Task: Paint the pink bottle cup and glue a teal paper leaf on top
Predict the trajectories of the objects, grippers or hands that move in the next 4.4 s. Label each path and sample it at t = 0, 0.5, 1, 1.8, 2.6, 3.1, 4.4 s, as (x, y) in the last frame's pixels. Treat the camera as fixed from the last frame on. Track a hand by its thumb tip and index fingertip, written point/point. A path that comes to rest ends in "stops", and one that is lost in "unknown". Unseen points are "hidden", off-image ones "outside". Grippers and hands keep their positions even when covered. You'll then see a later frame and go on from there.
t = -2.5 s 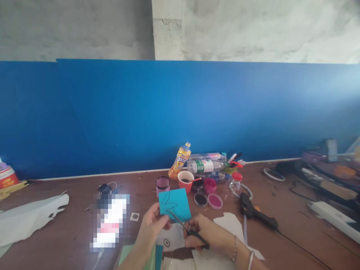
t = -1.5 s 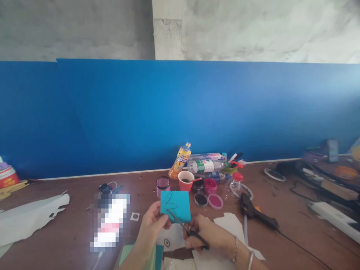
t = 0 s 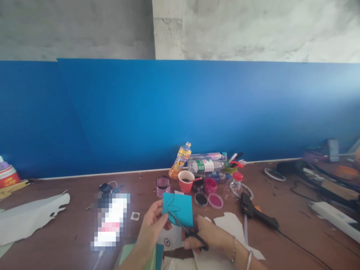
teal paper with leaf outline: (178, 208) (179, 209) (180, 210) (181, 212) (181, 215) (177, 210) (180, 220)
black-handled scissors: (189, 232) (190, 233) (190, 233) (191, 234) (191, 233) (193, 234) (192, 240)
left hand: (170, 211)/(169, 202) (171, 212)/(169, 202) (172, 213)/(169, 201) (173, 215)/(170, 202) (173, 215)/(171, 204) (165, 206)/(162, 215) (169, 210)/(164, 220)
right hand: (185, 254)/(185, 242) (185, 253)/(189, 245) (185, 254)/(186, 244) (186, 255)/(182, 240) (187, 252)/(186, 246) (189, 253)/(189, 247) (189, 261)/(188, 249)

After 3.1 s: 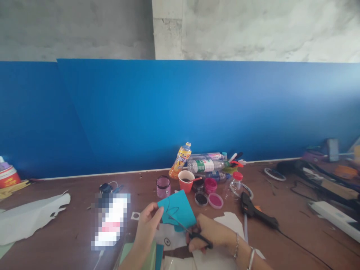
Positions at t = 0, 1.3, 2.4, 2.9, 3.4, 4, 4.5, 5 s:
teal paper with leaf outline: (177, 209) (180, 220) (180, 218) (178, 205) (169, 203) (170, 207) stops
left hand: (165, 206)/(163, 215) (169, 210)/(165, 220) (169, 210)/(166, 217) (166, 208)/(163, 216) (173, 213)/(171, 218) (176, 218)/(176, 222) (179, 219)/(178, 223) (179, 218)/(178, 222)
right hand: (190, 253)/(190, 247) (189, 260)/(188, 249) (191, 258)/(190, 249) (188, 248)/(188, 242) (186, 243)/(186, 238) (183, 248)/(179, 242) (183, 247)/(181, 244) (182, 247)/(181, 244)

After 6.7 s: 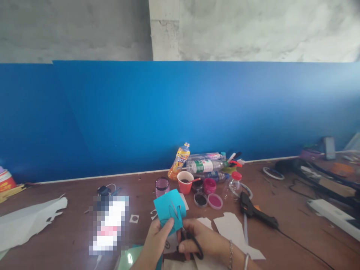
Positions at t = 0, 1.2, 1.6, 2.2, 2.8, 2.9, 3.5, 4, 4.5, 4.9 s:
right hand: (181, 254)/(180, 245) (181, 258)/(176, 244) (182, 257)/(176, 245) (181, 259)/(175, 243) (180, 258)/(172, 241) (181, 259)/(173, 243) (181, 259)/(176, 245) (181, 256)/(178, 246) (182, 256)/(179, 246) (181, 253)/(182, 245)

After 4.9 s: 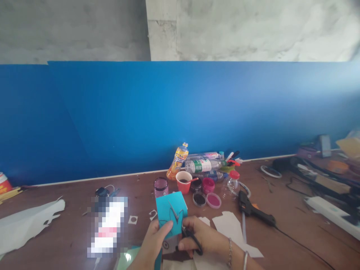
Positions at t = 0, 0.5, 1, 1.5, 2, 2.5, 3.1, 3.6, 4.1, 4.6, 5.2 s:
teal paper with leaf outline: (171, 210) (172, 210) (172, 210) (172, 209) (167, 207) stops
left hand: (176, 220)/(178, 223) (173, 218)/(174, 224) (174, 217)/(174, 222) (172, 215)/(174, 221) (163, 208)/(166, 209) stops
right hand: (180, 254)/(181, 245) (179, 250)/(183, 242) (181, 250)/(183, 241) (181, 247)/(184, 240) (180, 247)/(183, 241) (182, 248)/(185, 241) (181, 248)/(180, 241) (179, 244)/(177, 238) (179, 241)/(175, 235) (179, 242)/(175, 235) (180, 241)/(177, 239)

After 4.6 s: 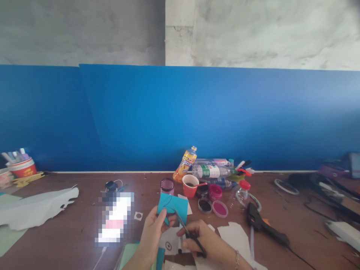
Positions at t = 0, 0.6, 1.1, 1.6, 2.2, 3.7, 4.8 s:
teal paper with leaf outline: (173, 206) (173, 206) (174, 206) (174, 207) (175, 208) (176, 209) (177, 213)
right hand: (181, 246)/(177, 239) (182, 245)/(179, 243) (184, 246)/(181, 244) (183, 248)/(181, 246) (183, 251)/(181, 247) (186, 252)/(185, 252) (185, 252)/(184, 252)

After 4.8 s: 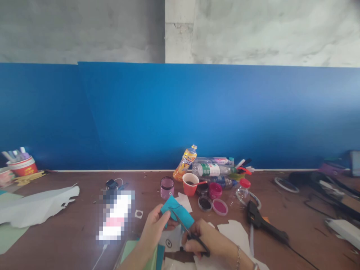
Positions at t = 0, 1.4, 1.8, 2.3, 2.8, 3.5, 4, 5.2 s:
teal paper with leaf outline: (177, 211) (179, 214) (179, 214) (178, 213) (179, 218) (179, 219) (180, 220) (178, 231)
black-handled scissors: (190, 235) (190, 234) (189, 233) (189, 233) (189, 234) (189, 234) (189, 234) (194, 248)
left hand: (173, 209)/(173, 212) (174, 212)/(175, 216) (175, 213)/(175, 219) (175, 213)/(175, 220) (175, 213)/(175, 223) (175, 213)/(174, 224) (174, 213)/(170, 222) (175, 216)/(173, 220)
right hand: (185, 250)/(184, 249) (184, 248)/(183, 247) (184, 248)/(181, 245) (185, 249)/(179, 240) (184, 247)/(184, 248) (185, 249)/(185, 248) (185, 250)/(184, 247) (187, 267)/(186, 262)

